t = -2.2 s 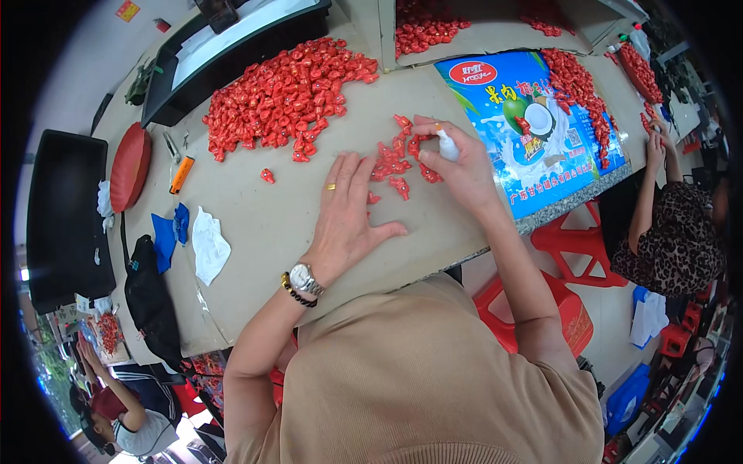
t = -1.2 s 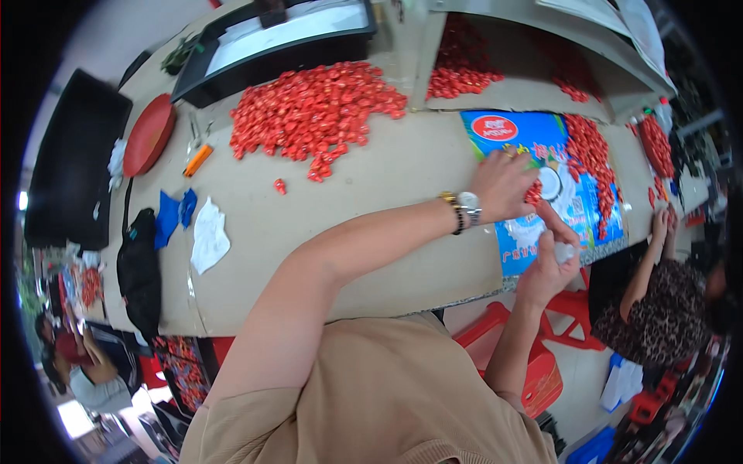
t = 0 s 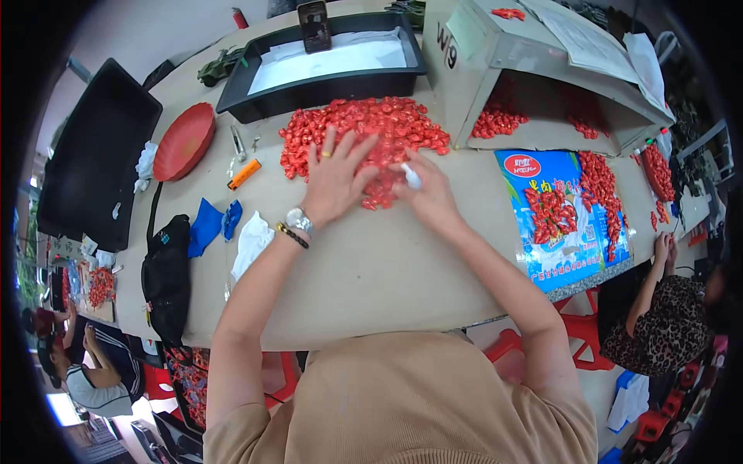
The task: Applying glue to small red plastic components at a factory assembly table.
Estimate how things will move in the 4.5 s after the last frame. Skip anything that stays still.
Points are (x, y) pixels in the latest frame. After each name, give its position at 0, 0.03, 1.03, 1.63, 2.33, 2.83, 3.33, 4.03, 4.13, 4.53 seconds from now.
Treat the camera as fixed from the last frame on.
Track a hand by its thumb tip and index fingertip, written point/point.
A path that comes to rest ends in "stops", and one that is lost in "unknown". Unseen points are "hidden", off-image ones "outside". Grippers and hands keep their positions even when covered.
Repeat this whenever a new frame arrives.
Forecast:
small white glue bottle: (412, 177) (410, 183) (424, 144) (410, 173) (445, 186) (446, 195) stops
large pile of red plastic parts: (365, 139) (363, 141) (365, 152) stops
left hand: (374, 169)/(371, 135) (375, 175)/(373, 141) (318, 146)/(307, 135) (352, 191)/(327, 164) (396, 254)/(404, 225) unknown
right hand: (400, 184)/(399, 164) (396, 189)/(396, 169) (407, 147)/(411, 141) (391, 171)/(396, 158) (420, 188)/(424, 182) (479, 178)/(480, 158) (503, 107)/(515, 103) (502, 84)/(513, 80) stops

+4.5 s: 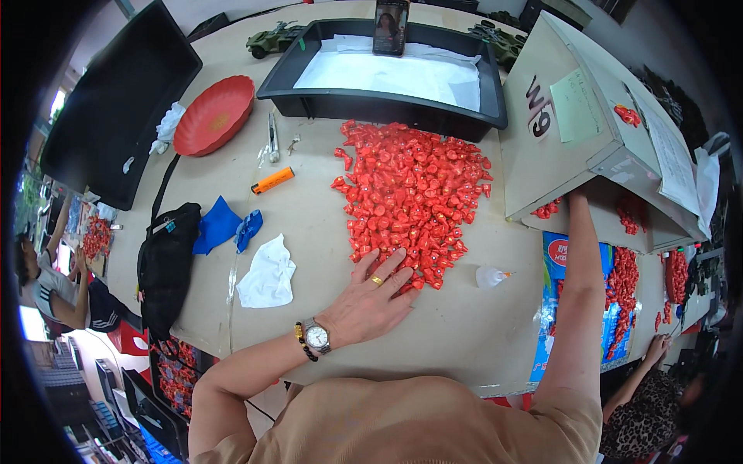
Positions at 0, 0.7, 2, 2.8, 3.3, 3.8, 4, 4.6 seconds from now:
handful of small red plastic pieces: hidden hidden hidden (445, 326) (419, 329) (395, 331) (398, 327) (421, 329)
right hand: (564, 146)/(573, 145) (565, 143)/(571, 144) (611, 154)/(604, 152) (440, 302)/(438, 302) (398, 326)/(399, 321) (385, 348)/(401, 318) (385, 345)/(405, 314) (494, 300)/(525, 288)

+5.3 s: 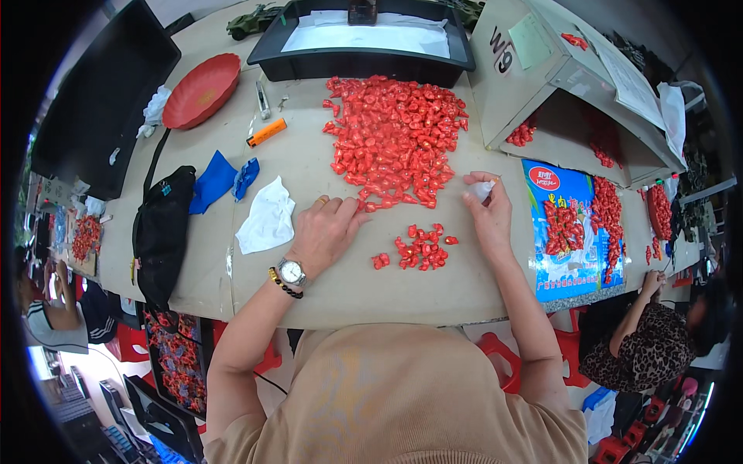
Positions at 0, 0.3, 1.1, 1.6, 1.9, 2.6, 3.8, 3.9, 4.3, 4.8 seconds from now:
small white glue bottle: (482, 190) (491, 186) (431, 159) (448, 178) (451, 209) (440, 250) stops
handful of red plastic cones: (352, 210) (325, 203) (362, 209) (366, 226) (372, 246) (372, 279) stops
left hand: (365, 216)/(349, 211) (330, 167)/(330, 179) (356, 166)/(376, 165) (366, 187)/(381, 181) (370, 203)/(392, 203) (358, 228)/(391, 249) (363, 232)/(390, 248) (364, 233)/(390, 244) (361, 230)/(391, 242) (366, 236)/(386, 234)
right hand: (467, 196)/(476, 177) (477, 184)/(481, 169) (425, 173)/(434, 138) (461, 186)/(465, 169) (461, 217)/(471, 204) (443, 256)/(451, 244) stops

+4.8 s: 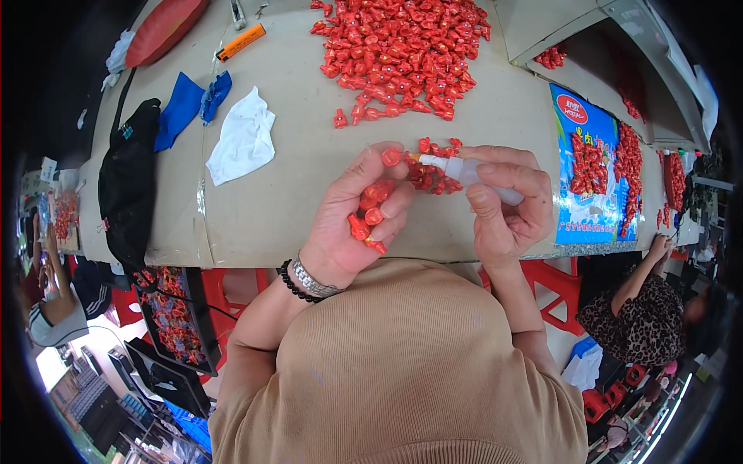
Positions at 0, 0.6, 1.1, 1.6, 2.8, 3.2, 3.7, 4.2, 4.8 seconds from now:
left hand: (366, 150)/(393, 148) (365, 148)/(388, 140) (363, 149)/(385, 138) (359, 143)/(396, 166) (356, 143)/(391, 164) (357, 146)/(392, 171) (362, 147)/(396, 174) (356, 144)/(394, 158) (358, 143)/(394, 165)
right hand: (473, 181)/(487, 165) (478, 181)/(491, 169) (472, 181)/(485, 169) (478, 176)/(491, 163) (489, 171)/(497, 158) (490, 173)/(499, 158) (483, 170)/(495, 159) (483, 176)/(494, 164) (477, 177)/(488, 165)

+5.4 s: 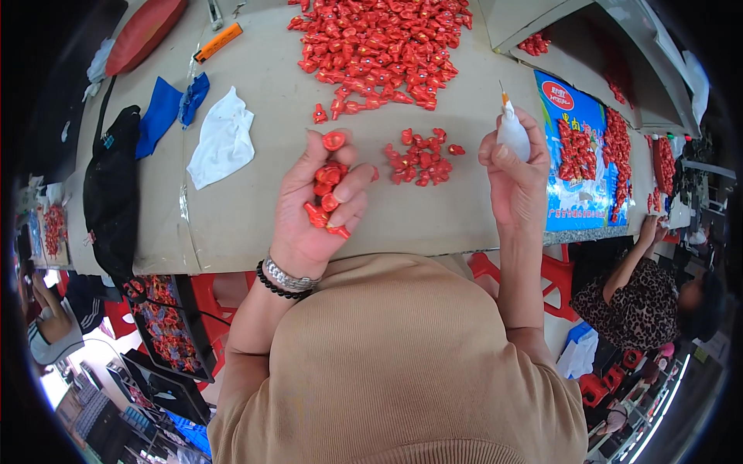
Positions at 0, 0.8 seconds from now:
small white glue bottle: (512, 136) (487, 151)
handful of red plastic cones: (329, 190) (350, 197)
left hand: (305, 131)/(341, 136) (331, 138)/(364, 144)
right hand: (492, 148)/(511, 115) (462, 154)/(468, 142)

